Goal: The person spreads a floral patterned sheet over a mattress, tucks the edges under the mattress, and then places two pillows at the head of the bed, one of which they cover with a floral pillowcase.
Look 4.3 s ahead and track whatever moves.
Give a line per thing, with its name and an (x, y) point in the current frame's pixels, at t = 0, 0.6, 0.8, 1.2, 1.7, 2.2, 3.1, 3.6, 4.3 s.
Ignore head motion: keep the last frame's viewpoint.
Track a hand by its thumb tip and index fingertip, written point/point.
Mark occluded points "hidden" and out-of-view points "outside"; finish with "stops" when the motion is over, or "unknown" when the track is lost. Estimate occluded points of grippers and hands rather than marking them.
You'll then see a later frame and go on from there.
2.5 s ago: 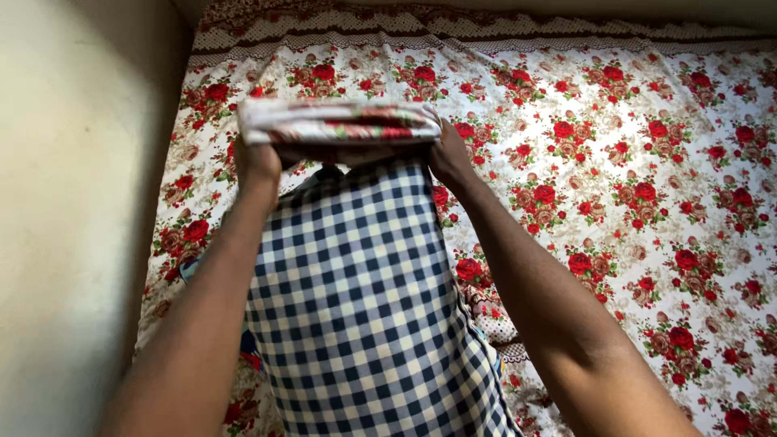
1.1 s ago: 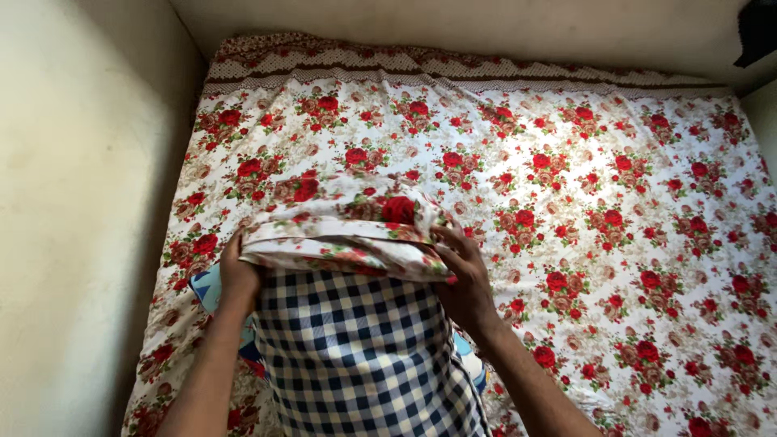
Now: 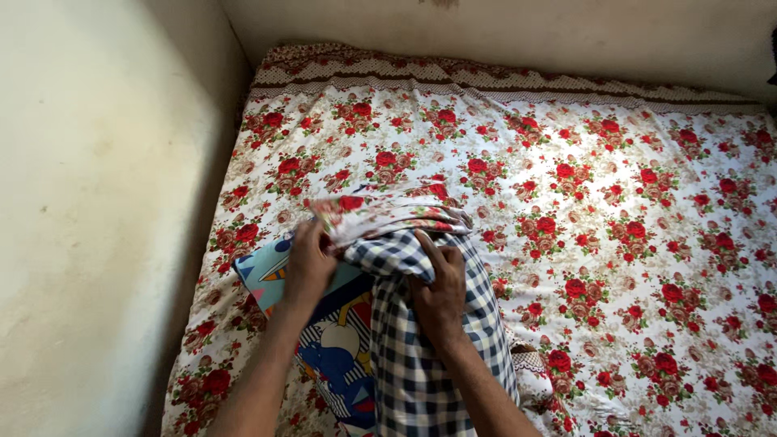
navy and white checkered pillow: (435, 334) (420, 341) (423, 346) (399, 347) (391, 361) (381, 369) (418, 398) (399, 405) (411, 397)
red floral pillowcase: (391, 216) (391, 220) (389, 238) (366, 234) (351, 248) (355, 250) (353, 274) (351, 271) (312, 264)
left hand: (338, 246)/(328, 218) (368, 273)/(369, 251) (389, 298)/(398, 286) (322, 286)/(302, 263) (412, 266)/(406, 218) (416, 285)/(414, 268) (362, 350)/(346, 307) (315, 355)/(323, 320) (360, 367)/(332, 331)
right hand: (413, 275)/(420, 234) (365, 275)/(362, 253) (355, 263)/(353, 243) (372, 293)/(369, 273) (398, 292)/(425, 257) (384, 287)/(387, 274) (346, 386)/(382, 334) (386, 336)/(393, 316) (353, 356)/(359, 324)

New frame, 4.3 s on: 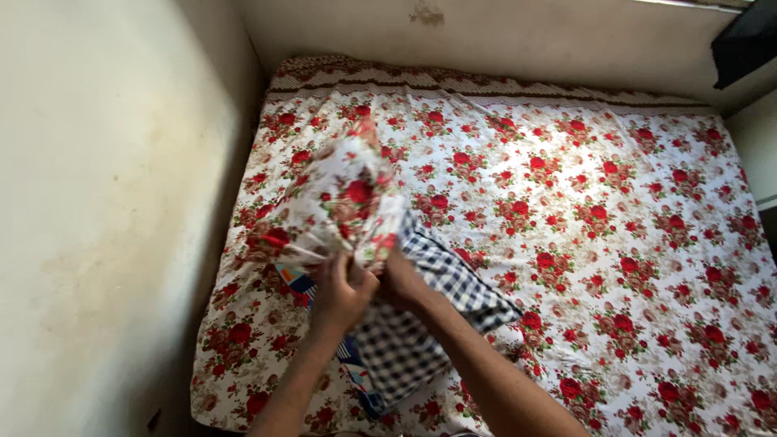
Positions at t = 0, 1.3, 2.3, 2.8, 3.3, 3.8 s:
navy and white checkered pillow: (413, 310) (406, 265) (395, 308) (410, 314) stops
red floral pillowcase: (338, 204) (312, 182) (289, 232) (294, 243) stops
left hand: (373, 281)/(351, 257) (345, 230)/(323, 216) (333, 276)/(299, 253) (360, 229)/(356, 227) (400, 258)/(376, 237) (373, 237)/(367, 235)
right hand: (368, 273)/(373, 247) (367, 284)/(362, 249) (371, 249)/(383, 219) (352, 302)/(356, 257) (363, 280)/(361, 254) (353, 299)/(356, 264)

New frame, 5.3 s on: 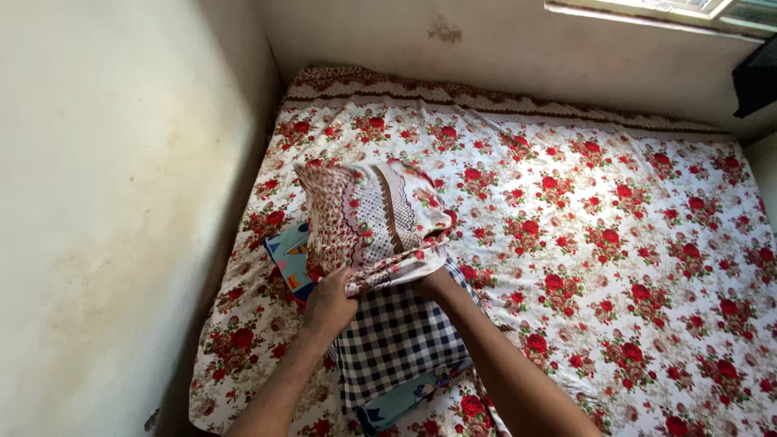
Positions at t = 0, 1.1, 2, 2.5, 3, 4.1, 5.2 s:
navy and white checkered pillow: (395, 322) (434, 308) (454, 312) (525, 330) (607, 330) (601, 365) (590, 303)
red floral pillowcase: (374, 221) (389, 225) (399, 225) (491, 234) (544, 233) (525, 278) (586, 363)
left hand: (349, 301)/(348, 268) (377, 295)/(374, 267) (396, 280)/(398, 241) (485, 259)/(497, 222) (555, 245)/(567, 235) (584, 371)/(611, 300) (593, 297)/(585, 256)
right hand: (408, 272)/(401, 268) (431, 276)/(423, 266) (472, 248)/(478, 248) (551, 253)/(538, 254) (649, 322)/(629, 313) (585, 341)/(577, 327) (628, 320)/(633, 308)

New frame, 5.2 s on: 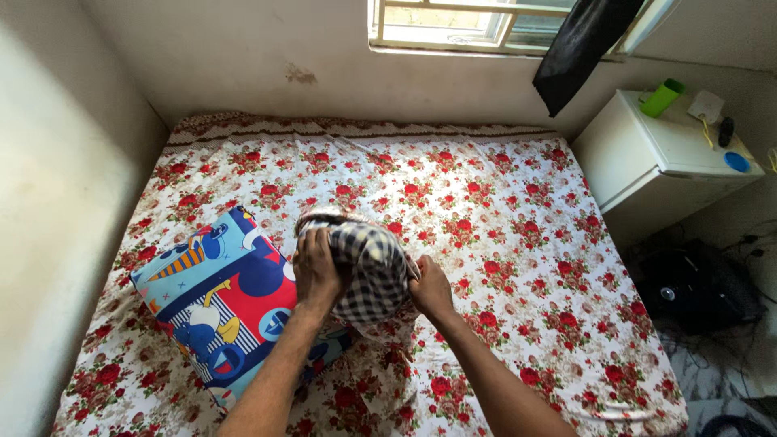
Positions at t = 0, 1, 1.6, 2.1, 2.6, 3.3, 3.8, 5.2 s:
navy and white checkered pillow: (364, 269) (382, 238) (398, 237) (408, 254) (411, 264) (420, 266) (422, 270) hidden
red floral pillowcase: (364, 322) (364, 292) (403, 290) (395, 302) (397, 309) (402, 310) (405, 312) (403, 274)
left hand: (349, 262)/(327, 228) (380, 221)/(345, 200) (385, 253)/(386, 227) (368, 244)/(344, 230) (339, 214)/(339, 207) (344, 213)/(347, 207) (342, 241)/(343, 236) (332, 214)/(341, 216)
right hand: (415, 281)/(419, 270) (416, 268)/(422, 266) (443, 231)/(449, 236) (458, 251)/(464, 254) (487, 254)/(485, 254) (497, 250)/(489, 241) (512, 224)/(512, 228) (422, 288)/(432, 235)

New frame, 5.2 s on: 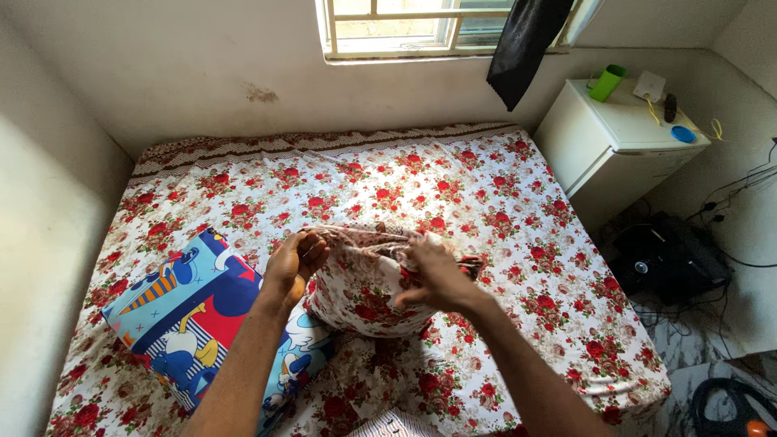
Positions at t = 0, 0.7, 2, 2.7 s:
red floral pillowcase: (379, 285) (386, 259) (146, 268) (70, 130)
left hand: (301, 235)/(311, 235) (331, 271)/(296, 238) (166, 284)/(103, 265) outside
right hand: (398, 297)/(402, 242) (406, 226)/(413, 225) (206, 316)/(215, 287) (148, 105)/(155, 120)

